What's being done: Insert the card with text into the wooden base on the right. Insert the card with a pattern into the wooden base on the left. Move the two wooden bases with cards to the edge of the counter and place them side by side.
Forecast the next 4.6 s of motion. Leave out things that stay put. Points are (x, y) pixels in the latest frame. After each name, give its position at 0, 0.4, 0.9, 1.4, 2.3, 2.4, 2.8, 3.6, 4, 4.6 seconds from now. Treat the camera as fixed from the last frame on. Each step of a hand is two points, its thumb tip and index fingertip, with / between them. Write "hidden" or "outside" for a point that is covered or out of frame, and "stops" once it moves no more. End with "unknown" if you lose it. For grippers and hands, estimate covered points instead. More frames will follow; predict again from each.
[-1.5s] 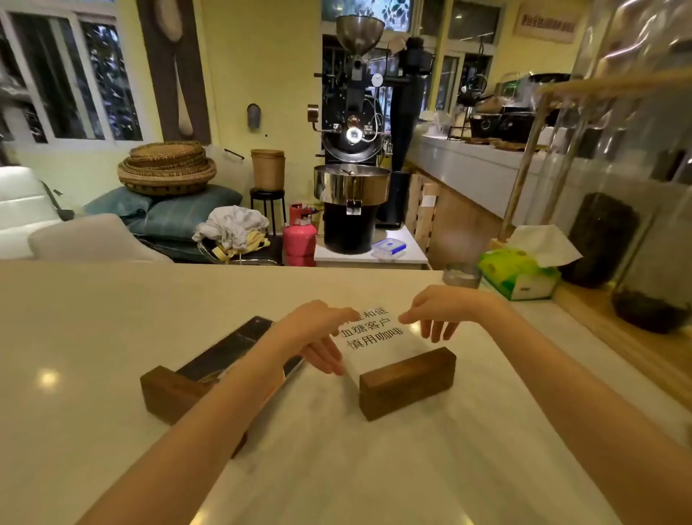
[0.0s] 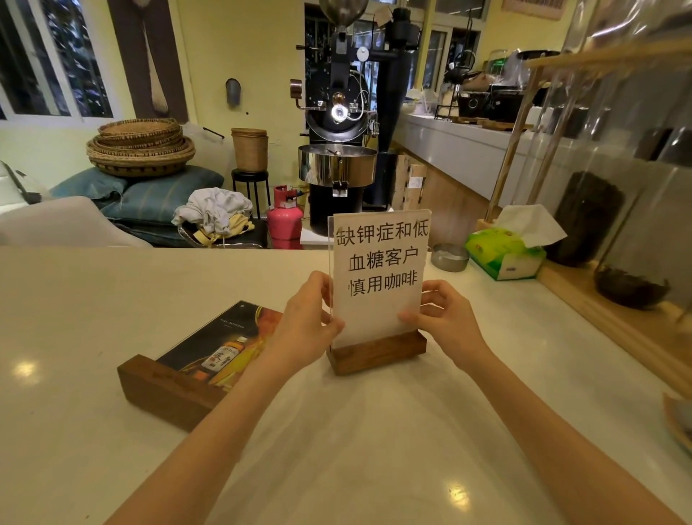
white text card in wooden base: (377, 292) (386, 300) (387, 298) (387, 298) (387, 298) (387, 298) (387, 298) (387, 298) (389, 298) (483, 295)
black and orange picture card in wooden base: (211, 359) (211, 359) (211, 359) (203, 369) (219, 309) (222, 308) (245, 312) (252, 315) (266, 311) (372, 278)
left hand: (345, 317)/(341, 292) (349, 327)/(352, 297) (276, 305)/(277, 295) (192, 351)/(196, 331) (210, 317)/(207, 273) (216, 316)/(212, 269) (242, 318)/(231, 275) (284, 347)/(213, 265) (287, 346)/(222, 260) (374, 314)/(330, 237)
right hand: (398, 309)/(413, 288) (403, 319)/(418, 298) (319, 346)/(321, 341) (243, 369)/(246, 369) (261, 329)/(278, 297) (267, 328)/(283, 297) (291, 337)/(306, 304) (400, 322)/(430, 283) (409, 321)/(405, 292) (507, 324)/(501, 296)

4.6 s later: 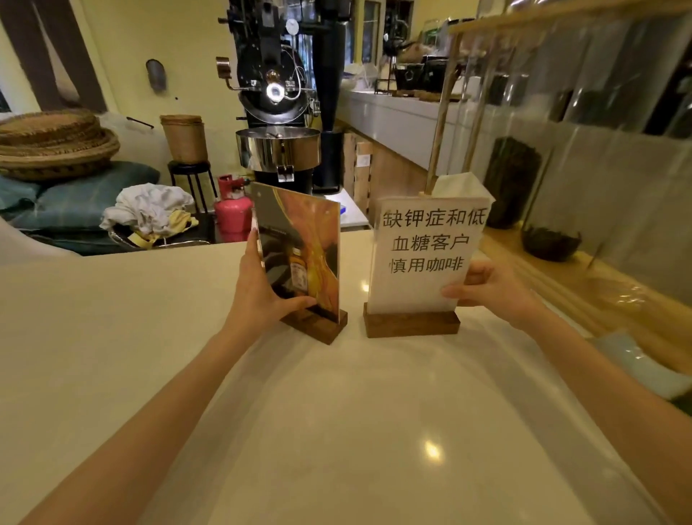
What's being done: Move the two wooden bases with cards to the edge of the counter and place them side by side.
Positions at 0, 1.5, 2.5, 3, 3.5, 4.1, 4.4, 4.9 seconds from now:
white text card in wooden base: (422, 266) (573, 268) stops
black and orange picture card in wooden base: (299, 263) (503, 224) (513, 213) (510, 214) (514, 213) stops
left hand: (315, 299)/(260, 225) (490, 256)/(474, 191) (498, 269)/(489, 259) (492, 271)/(488, 258) (495, 272)/(494, 262) (495, 275)/(498, 267) (508, 280)/(521, 271) (524, 290)/(526, 293)
right hand: (443, 292)/(437, 266) (585, 297)/(600, 288) (562, 166)/(570, 164) (537, 173)/(539, 176) (537, 167)/(537, 170) (541, 162)/(563, 171) (581, 194)/(584, 185) (592, 189)/(589, 186)

